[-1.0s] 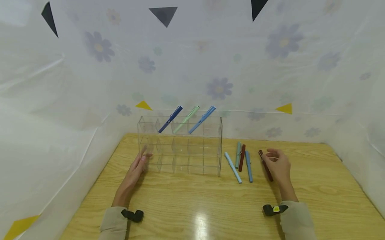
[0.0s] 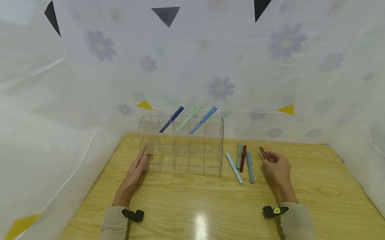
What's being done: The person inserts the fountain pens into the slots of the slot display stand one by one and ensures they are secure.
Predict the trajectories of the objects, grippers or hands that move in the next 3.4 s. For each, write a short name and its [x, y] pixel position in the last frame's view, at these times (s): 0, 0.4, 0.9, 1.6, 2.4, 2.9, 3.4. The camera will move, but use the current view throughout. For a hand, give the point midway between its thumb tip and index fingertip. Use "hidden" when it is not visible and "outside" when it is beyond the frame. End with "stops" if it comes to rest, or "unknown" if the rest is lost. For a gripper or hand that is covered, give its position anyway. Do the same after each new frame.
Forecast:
dark red fountain pen: [268, 161] [269, 157] [263, 157] [252, 152] [236, 141] [220, 135] [205, 130]
right hand: [266, 157] [269, 149] [264, 144] [257, 139] [242, 128] [227, 121] [211, 117]

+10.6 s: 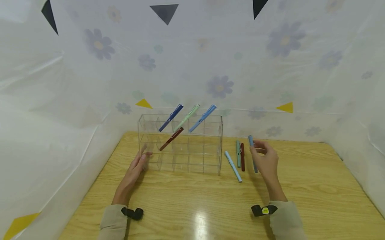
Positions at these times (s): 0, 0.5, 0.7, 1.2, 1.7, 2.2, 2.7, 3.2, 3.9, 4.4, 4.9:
steel blue fountain pen: [253, 154] [246, 152] [244, 150] [234, 144] [219, 136] [206, 130] [196, 127] [188, 133] [186, 138] stops
right hand: [254, 144] [250, 139] [248, 137] [238, 131] [224, 123] [214, 117] [205, 117] [196, 124] [196, 129] [199, 131] [210, 133]

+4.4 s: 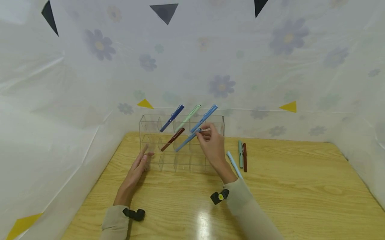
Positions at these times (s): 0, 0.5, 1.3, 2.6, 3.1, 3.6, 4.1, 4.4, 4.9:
dark red fountain pen: [245, 157] [245, 157] hidden [244, 157] [248, 158] [251, 151] [249, 144] [249, 143] [241, 143]
right hand: [201, 131] [211, 133] [239, 139] [248, 154] [251, 157] [253, 149] [251, 141] [251, 137] [241, 138]

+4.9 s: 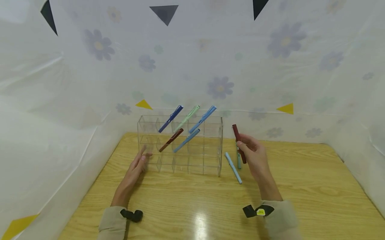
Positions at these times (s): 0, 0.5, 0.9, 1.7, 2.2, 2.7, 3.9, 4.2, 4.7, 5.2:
dark red fountain pen: [239, 144] [232, 144] [221, 142] [211, 129] [205, 129] [200, 136] [201, 139] stops
right hand: [240, 139] [231, 138] [224, 134] [218, 118] [212, 120] [208, 127] [208, 131] [210, 132] [215, 134] [221, 135]

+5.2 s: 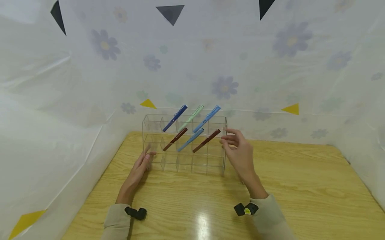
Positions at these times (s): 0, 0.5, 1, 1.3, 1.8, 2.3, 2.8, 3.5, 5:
sage green fountain pen: [243, 155] [243, 155] [243, 155] [243, 155] [243, 154] [243, 154] [244, 143] [253, 136] [225, 142]
right hand: [225, 135] [239, 140] [247, 145] [247, 150] [245, 154] [246, 157] [249, 148] [254, 136] [222, 138]

